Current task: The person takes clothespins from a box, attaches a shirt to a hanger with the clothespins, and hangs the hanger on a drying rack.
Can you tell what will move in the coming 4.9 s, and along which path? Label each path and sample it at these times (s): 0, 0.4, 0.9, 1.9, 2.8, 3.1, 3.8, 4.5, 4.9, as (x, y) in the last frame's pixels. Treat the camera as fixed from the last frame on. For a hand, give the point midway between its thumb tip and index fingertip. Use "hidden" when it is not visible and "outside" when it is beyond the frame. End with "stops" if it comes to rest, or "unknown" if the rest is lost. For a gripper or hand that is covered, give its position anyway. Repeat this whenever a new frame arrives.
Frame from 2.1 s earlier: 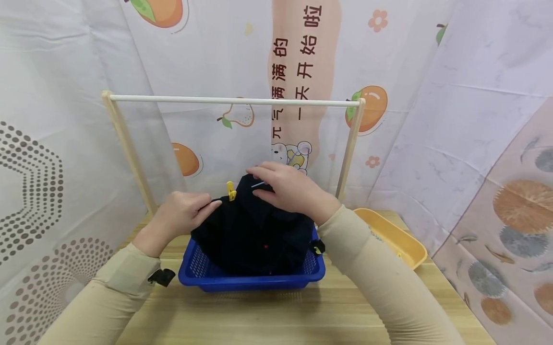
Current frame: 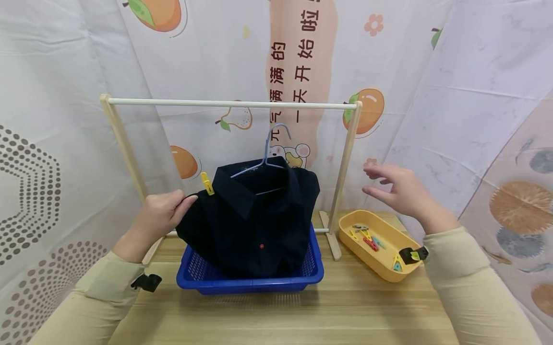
right hand: (365, 181) (377, 185) (384, 188) (390, 206) (390, 230) (389, 234) (391, 249) (393, 260) (394, 262)

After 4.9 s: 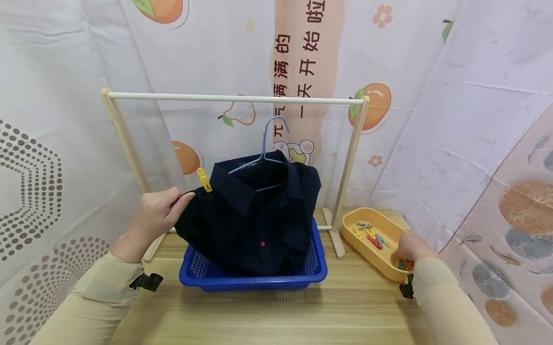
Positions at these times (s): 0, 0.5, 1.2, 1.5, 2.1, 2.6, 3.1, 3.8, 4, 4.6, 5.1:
yellow clothespin: hidden hidden hidden hidden (390, 252) (390, 252) (390, 251) (393, 245) (396, 243) (403, 232) (404, 217)
left hand: (177, 206) (177, 206) (177, 206) (177, 206) (177, 206) (176, 206) (175, 204) (167, 197) (166, 196) (167, 201) (167, 203)
right hand: (399, 261) (391, 257) (395, 262) (396, 268) (397, 265) (400, 266) (399, 262) (405, 249) (406, 247) (410, 236) (408, 221)

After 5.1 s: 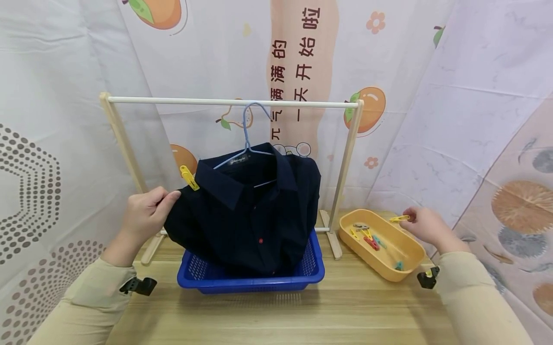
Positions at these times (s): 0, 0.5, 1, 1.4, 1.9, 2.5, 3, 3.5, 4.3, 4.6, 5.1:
yellow clothespin: (399, 218) (396, 208) (389, 197) (376, 191) (363, 187) (349, 181) (338, 177) (328, 172) (317, 168) (314, 168) (312, 168)
right hand: (404, 222) (400, 211) (392, 199) (381, 191) (368, 187) (354, 182) (341, 179) (332, 172) (321, 168) (318, 168) (315, 167)

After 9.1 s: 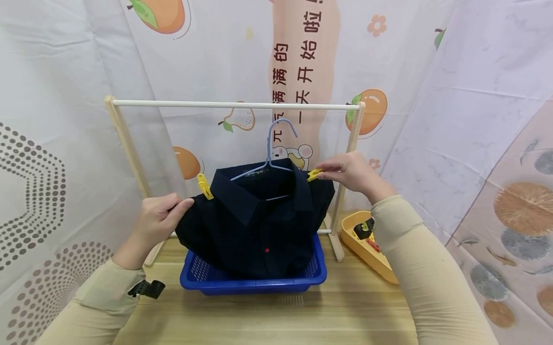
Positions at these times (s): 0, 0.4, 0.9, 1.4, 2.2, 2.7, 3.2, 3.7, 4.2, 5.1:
yellow clothespin: (315, 174) (316, 174) (316, 172) (316, 172) (318, 173) (318, 173) (313, 170) (308, 166) (303, 163) (294, 157)
right hand: (316, 173) (317, 172) (317, 170) (317, 171) (319, 171) (321, 171) (333, 165) (345, 164) (348, 172) (338, 193)

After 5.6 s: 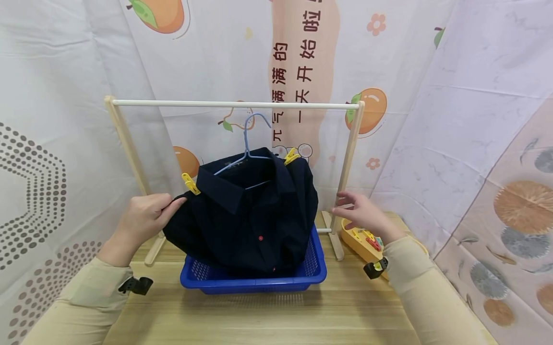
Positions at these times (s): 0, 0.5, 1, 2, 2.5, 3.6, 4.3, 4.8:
dark shirt on blue hanger: (246, 213) (245, 213) (243, 213) (240, 213) (240, 213) (234, 217) (226, 220) (219, 223)
yellow clothespin: (292, 155) (288, 155) (284, 154) (277, 154) (277, 155) (273, 157) (265, 158) (260, 159)
blue plastic basket: (253, 265) (253, 265) (253, 265) (253, 265) (253, 265) (247, 268) (234, 276) (225, 280)
left hand: (166, 212) (165, 212) (163, 212) (159, 213) (159, 213) (154, 213) (145, 213) (140, 214)
right hand: (333, 204) (327, 212) (320, 220) (310, 228) (308, 230) (303, 235) (294, 242) (288, 244)

